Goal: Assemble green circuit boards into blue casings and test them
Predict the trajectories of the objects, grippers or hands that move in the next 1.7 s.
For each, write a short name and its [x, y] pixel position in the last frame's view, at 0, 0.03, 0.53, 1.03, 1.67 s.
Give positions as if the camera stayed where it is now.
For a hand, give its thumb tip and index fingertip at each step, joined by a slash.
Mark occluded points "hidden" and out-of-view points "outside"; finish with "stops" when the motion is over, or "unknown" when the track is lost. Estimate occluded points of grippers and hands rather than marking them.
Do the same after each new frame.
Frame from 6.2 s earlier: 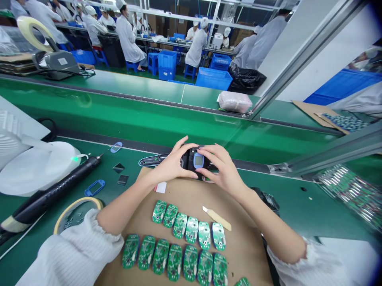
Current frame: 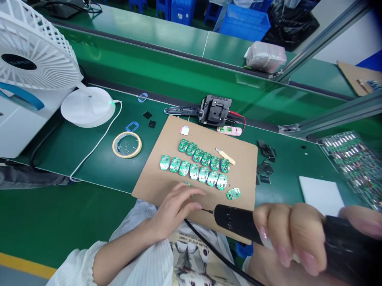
blue casing with screen and green circuit board: [189, 188] [192, 193] stops
black electric screwdriver: [304, 233] [304, 233] [286, 226] [287, 230] [296, 243]
left hand: [199, 202]/[203, 194] [197, 201]/[201, 191] [196, 199]/[195, 189] [196, 200]/[199, 191] [205, 210]/[209, 208]

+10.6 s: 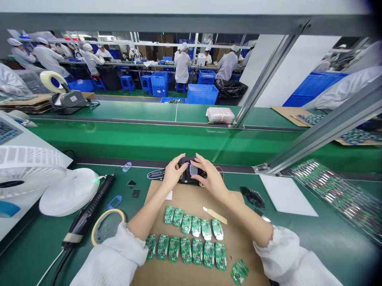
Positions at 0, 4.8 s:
blue casing with screen and green circuit board: [193, 169] [272, 156]
stack of small dark square panels: [257, 201] [270, 224]
right hand: [193, 175]/[196, 155] [267, 225]/[269, 217]

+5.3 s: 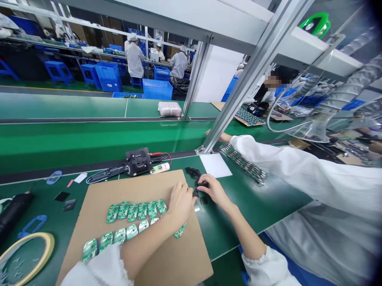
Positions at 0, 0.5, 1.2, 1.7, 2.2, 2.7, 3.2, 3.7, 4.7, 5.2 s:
small dark square panel: hidden hidden hidden [207, 202] [206, 227] [206, 227] [206, 227] hidden hidden hidden
left hand: [195, 197]/[192, 195] [198, 193]/[196, 191] [205, 189]/[205, 185] [204, 187]/[206, 184] [203, 186]/[203, 183] stops
right hand: [197, 185]/[199, 184] [198, 186]/[201, 184] [203, 185]/[205, 187] [205, 203]/[207, 199] [204, 210]/[207, 199] [210, 217]/[207, 213] [208, 231]/[206, 224] [207, 190]/[207, 190] [200, 213]/[197, 204] [212, 209]/[211, 201]

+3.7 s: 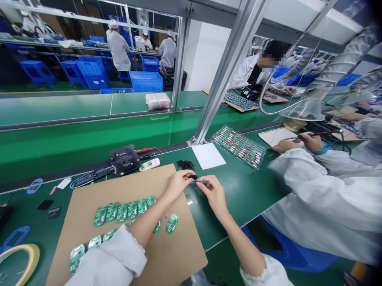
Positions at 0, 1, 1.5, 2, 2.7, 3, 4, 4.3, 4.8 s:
left hand: [196, 177]/[194, 176] [195, 176]/[192, 176] [195, 178]/[193, 177] [195, 177]/[193, 176] [197, 183]/[194, 179] [196, 185]/[194, 183] [194, 188]/[194, 183] stops
right hand: [198, 182]/[199, 182] [193, 206]/[189, 197] [204, 200]/[204, 193] [201, 185]/[202, 183] [196, 182]/[194, 181] [190, 163]/[192, 162] [191, 167]/[194, 167] [195, 176]/[196, 177] [187, 162]/[189, 161]

